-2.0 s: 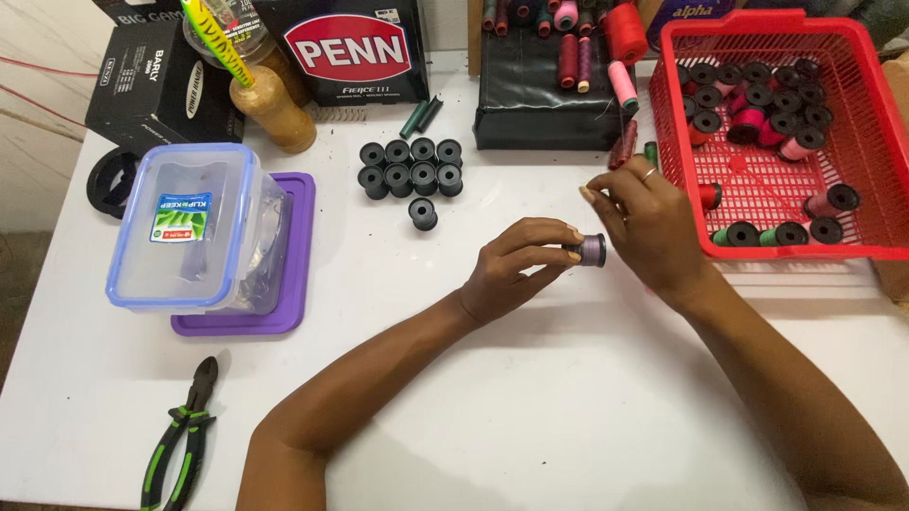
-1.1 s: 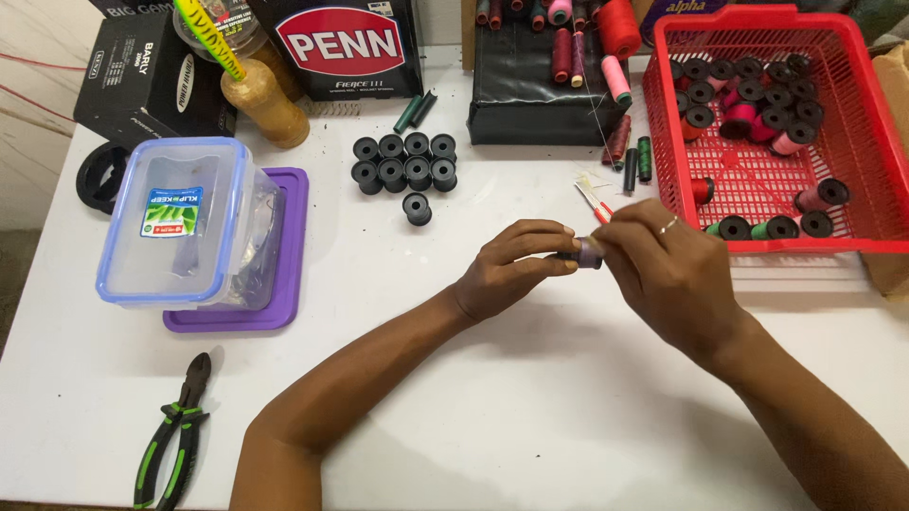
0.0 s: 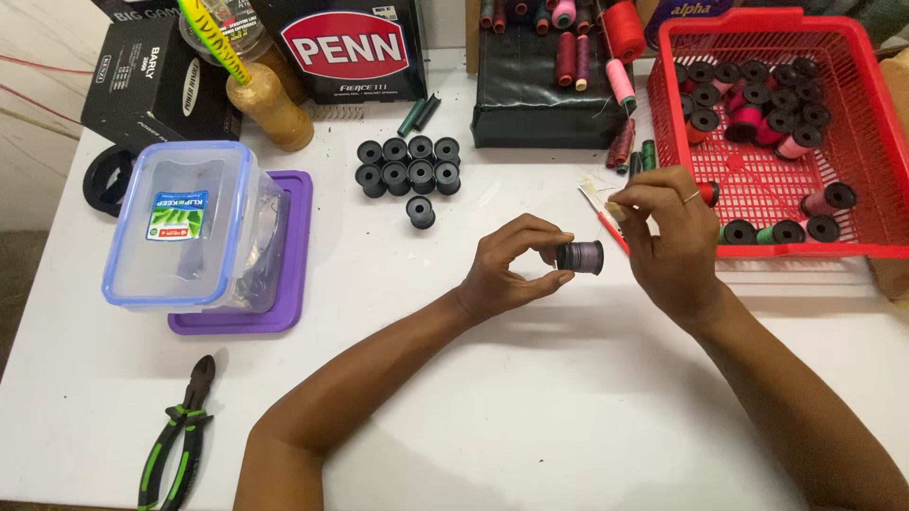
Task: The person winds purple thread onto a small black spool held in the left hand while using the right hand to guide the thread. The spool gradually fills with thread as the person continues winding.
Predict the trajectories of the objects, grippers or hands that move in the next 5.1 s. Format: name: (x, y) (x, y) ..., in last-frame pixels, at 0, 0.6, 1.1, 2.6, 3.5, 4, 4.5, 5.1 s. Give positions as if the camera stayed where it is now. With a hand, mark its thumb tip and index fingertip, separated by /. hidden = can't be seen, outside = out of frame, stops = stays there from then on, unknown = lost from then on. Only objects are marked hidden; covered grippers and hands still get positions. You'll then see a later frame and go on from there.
small black spool with purple thread: (581, 257) (582, 251) (575, 238) (586, 250) (586, 253) (586, 251) (591, 261) (586, 249)
left hand: (571, 272)/(570, 238) (569, 269)/(571, 234) (562, 253)/(563, 224) (570, 262)/(580, 247) (569, 262)/(575, 247) (569, 261)/(578, 248) (573, 268)/(573, 260) (567, 262)/(574, 249)
right hand: (613, 200)/(618, 197) (578, 225)/(578, 227) (582, 300)/(578, 300) (590, 307)/(594, 309) (577, 244)/(583, 244) (596, 295)/(599, 296) (605, 175)/(615, 175) (573, 284)/(573, 282)

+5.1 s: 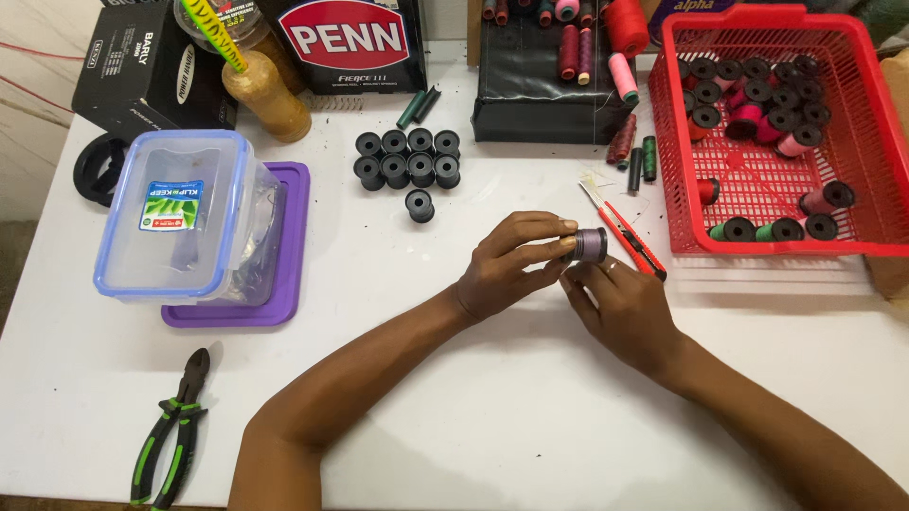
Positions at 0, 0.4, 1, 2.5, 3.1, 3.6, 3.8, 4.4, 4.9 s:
right hand: (572, 279)/(573, 277) (610, 279)/(612, 280) (580, 212)/(581, 210) (577, 252)/(578, 248) (607, 249)/(612, 247) (574, 215)/(575, 213) (570, 258)/(583, 262) (601, 266)/(609, 264) (583, 170)/(588, 169)

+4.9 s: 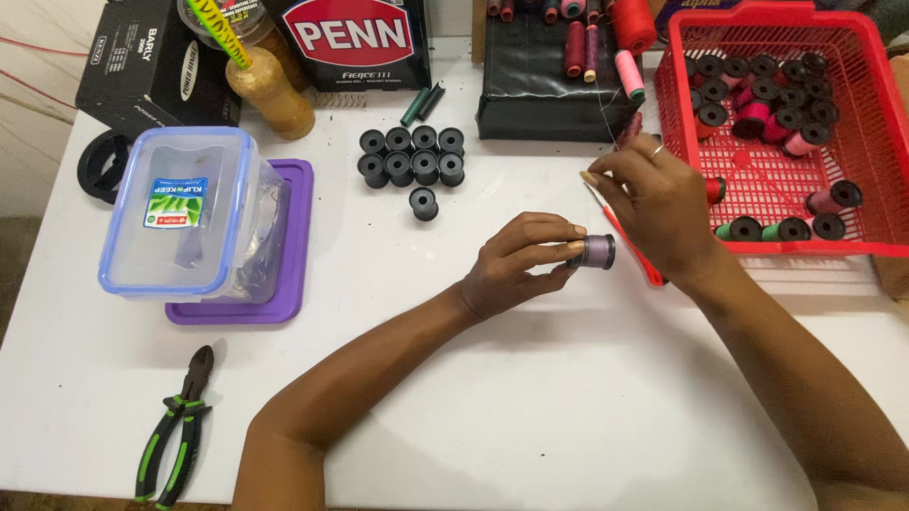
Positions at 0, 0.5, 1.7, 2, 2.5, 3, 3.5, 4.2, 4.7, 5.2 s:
small black spool with purple thread: (595, 251) (591, 240) (598, 251) (591, 249) (591, 246) (592, 246) (592, 248) (588, 243) (581, 228) (587, 237)
left hand: (576, 260)/(585, 248) (576, 252)/(582, 236) (579, 266)/(594, 266) (583, 270)/(575, 227) (580, 262)/(580, 225) (573, 261)/(575, 228) (579, 261)/(581, 236) (575, 256)/(576, 236) (568, 245)/(567, 218) (569, 247)/(571, 224)
right hand: (590, 169)/(596, 168) (578, 292)/(579, 289) (603, 202)/(605, 208) (601, 208)/(607, 213) (608, 205)/(612, 209) (582, 221)/(584, 222) (590, 284)/(589, 279) (577, 294)/(571, 271) (593, 309)/(588, 312) (629, 222)/(619, 231)

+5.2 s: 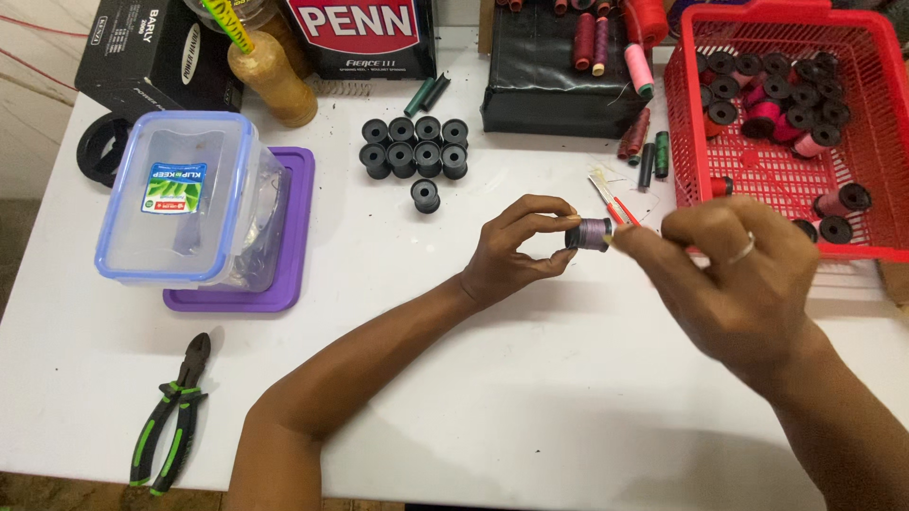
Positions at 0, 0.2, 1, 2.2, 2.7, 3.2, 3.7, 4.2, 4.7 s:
small black spool with purple thread: (589, 234) (590, 236) (585, 228) (590, 239) (599, 254) (596, 252) (584, 226) (591, 239) (590, 241)
left hand: (570, 243)/(573, 220) (569, 245)/(574, 224) (568, 243)/(570, 216) (572, 254)/(575, 228) (584, 266)/(592, 247) (581, 265)/(586, 245) (569, 242)/(573, 219) (574, 245)/(575, 231) (575, 254)/(578, 232)
right hand: (634, 219)/(623, 229) (615, 142)/(627, 151) (571, 285)/(571, 283) (582, 194)/(586, 196) (636, 131)/(645, 128) (578, 187)/(583, 185) (584, 300)/(582, 293) (618, 200)/(632, 200) (573, 176)/(575, 178)

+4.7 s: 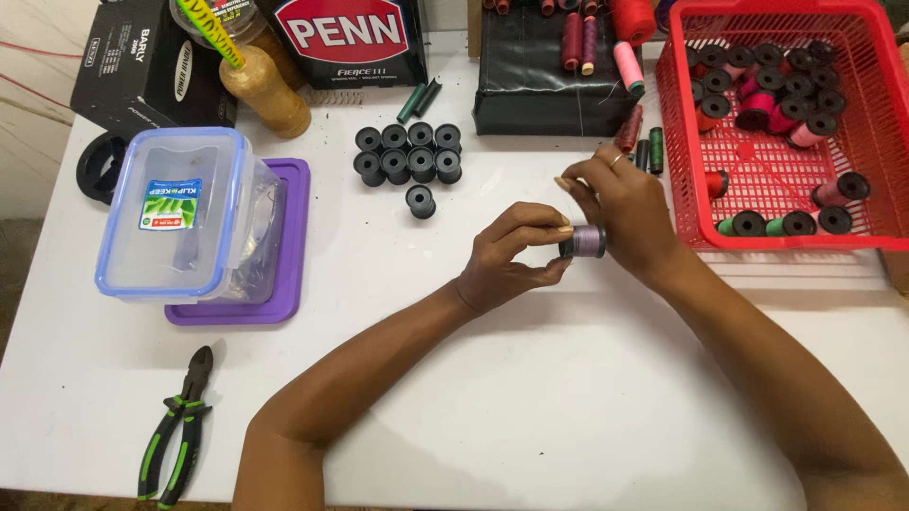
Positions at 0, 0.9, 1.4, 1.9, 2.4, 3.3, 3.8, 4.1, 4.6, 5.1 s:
right hand: (566, 176)/(568, 178) (609, 224)/(611, 224) (574, 171)/(580, 169) (572, 285)/(571, 282) (606, 240)/(620, 242) (572, 260)/(575, 261) (613, 265)/(615, 265) (598, 180)/(612, 181) (570, 237)/(576, 237) (595, 285)/(596, 282)

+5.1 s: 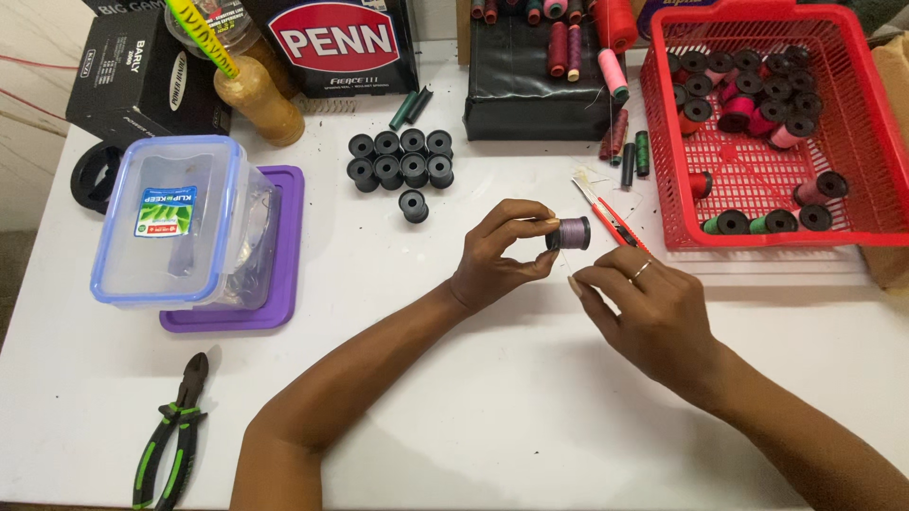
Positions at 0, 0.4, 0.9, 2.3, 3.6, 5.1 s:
right hand: (582, 282)/(583, 280) (588, 195)/(591, 197) (561, 193)/(560, 194) (561, 179)/(563, 180) (581, 157)/(591, 159) (589, 150)/(600, 155)

